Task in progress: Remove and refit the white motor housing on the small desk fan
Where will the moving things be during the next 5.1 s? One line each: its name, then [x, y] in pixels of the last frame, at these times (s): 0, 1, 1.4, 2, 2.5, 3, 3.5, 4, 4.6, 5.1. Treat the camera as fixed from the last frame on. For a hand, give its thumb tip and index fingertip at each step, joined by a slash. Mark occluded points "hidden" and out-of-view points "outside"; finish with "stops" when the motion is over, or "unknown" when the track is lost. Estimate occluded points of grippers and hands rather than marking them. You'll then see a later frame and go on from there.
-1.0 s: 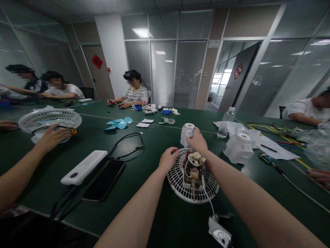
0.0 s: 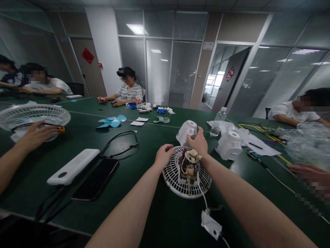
small white desk fan with exposed motor: [187, 172] [187, 172] [187, 173] [187, 172] [191, 172] [192, 177] [191, 177] [189, 177] [188, 177] [195, 178]
white vented motor housing: [188, 132] [188, 131] [187, 133] [195, 125] [211, 143] [206, 160] [201, 162] [200, 163] [201, 165] [203, 167]
left hand: [174, 148]/[173, 146] [174, 148]/[174, 146] [174, 148]/[174, 146] [174, 148]/[174, 146] [176, 151]/[178, 146] [179, 152]/[181, 149] [180, 152]/[181, 149] [180, 152]/[181, 149] [179, 152]/[179, 150] [174, 150]/[175, 150]
right hand: [189, 134]/[198, 127] [189, 136]/[197, 127] [189, 137]/[195, 128] [197, 132]/[206, 125] [217, 155]/[230, 141] [210, 168]/[219, 149] [202, 176]/[207, 150] [198, 178]/[203, 153] [203, 175]/[207, 152] [207, 173]/[218, 150]

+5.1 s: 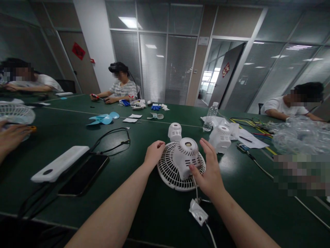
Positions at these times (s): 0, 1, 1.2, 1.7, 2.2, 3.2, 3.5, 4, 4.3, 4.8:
small white desk fan with exposed motor: [179, 169] [190, 172] [224, 178] [245, 180] [245, 180] [190, 167] [180, 164] [175, 164] [175, 163] [178, 163]
white vented motor housing: [186, 157] [206, 161] [244, 170] [266, 152] [221, 131] stops
white vented motor housing: [175, 132] [175, 132] [175, 132] [175, 132] [175, 132] [175, 132] [175, 132] [174, 131] [177, 130] [197, 139]
right hand: [190, 164]/[200, 141] [206, 177]/[222, 152] [239, 182]/[266, 165] [262, 165]/[287, 145] [219, 135]/[234, 125] unknown

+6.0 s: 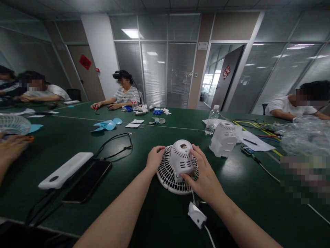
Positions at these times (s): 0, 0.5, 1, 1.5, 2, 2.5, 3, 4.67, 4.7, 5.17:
small white desk fan with exposed motor: [176, 172] [177, 172] [177, 172] [176, 173] [179, 173] [233, 185] [254, 188] [202, 175] [198, 175] [171, 175]
white vented motor housing: [181, 158] [183, 158] [183, 158] [184, 159] [188, 158] [250, 173] [279, 145] [226, 125] stops
right hand: [185, 173]/[189, 149] [181, 173]/[191, 147] [186, 171]/[200, 146] [183, 175]/[195, 148] [191, 172]/[198, 145] [247, 185]/[270, 163] [269, 162]/[308, 141] [220, 193]/[219, 175] [215, 193]/[214, 174] [195, 181]/[191, 171]

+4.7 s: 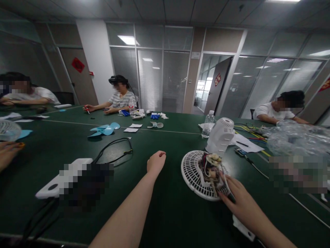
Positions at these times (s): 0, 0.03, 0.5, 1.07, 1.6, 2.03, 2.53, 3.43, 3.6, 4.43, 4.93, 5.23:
small white desk fan with exposed motor: [205, 175] [201, 175] [177, 176] [181, 179] [181, 179] [182, 179] [182, 179] [180, 181] [179, 182] [188, 175] [185, 171] [185, 171]
white vented motor housing: [220, 137] [220, 137] [220, 137] [218, 137] [189, 133] [182, 133] stops
white vented motor housing: [223, 129] [223, 129] [223, 129] [221, 128] [191, 124] [183, 124] [185, 132] [192, 157] [188, 166] [198, 159] [194, 158] [193, 159]
white vented motor housing: [216, 147] [216, 147] [216, 147] [212, 147] [187, 143] [180, 143] stops
left hand: [165, 154]/[166, 154] [165, 154]/[166, 153] [163, 152]/[164, 156] [164, 153]/[164, 158] [164, 152]/[164, 158] [164, 152]/[164, 158] [164, 152]/[164, 158] [164, 153]/[165, 158] [164, 153]/[166, 155] [178, 156]/[177, 149] [172, 153]/[173, 149] [172, 154]/[173, 150]
right hand: [221, 190]/[219, 174] [217, 190]/[215, 174] [200, 180]/[194, 172] [211, 146]/[221, 142] [187, 144]/[197, 134] [180, 141]/[189, 129] unknown

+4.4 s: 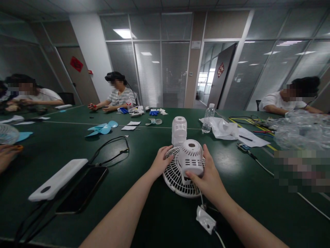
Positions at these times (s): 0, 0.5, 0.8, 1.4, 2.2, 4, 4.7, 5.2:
small white desk fan with exposed motor: [184, 175] [180, 170] [181, 171] [180, 171] [181, 170] hidden [258, 176] [258, 176]
white vented motor housing: [191, 159] [186, 158] [186, 159] [185, 160] [185, 160] hidden [231, 140] [228, 137]
left hand: [173, 155]/[173, 147] [167, 151]/[168, 147] [167, 152]/[168, 148] [168, 153]/[168, 147] [165, 150]/[165, 146] [159, 153]/[160, 154] stops
right hand: [189, 170]/[205, 145] [189, 171]/[198, 146] [189, 172]/[194, 148] [188, 174]/[195, 149] [199, 166]/[205, 147] unknown

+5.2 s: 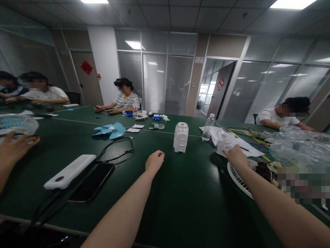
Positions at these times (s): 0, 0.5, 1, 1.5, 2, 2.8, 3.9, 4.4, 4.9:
small white desk fan with exposed motor: [252, 179] [252, 179] [252, 179] [238, 181] [227, 182] [181, 171] stops

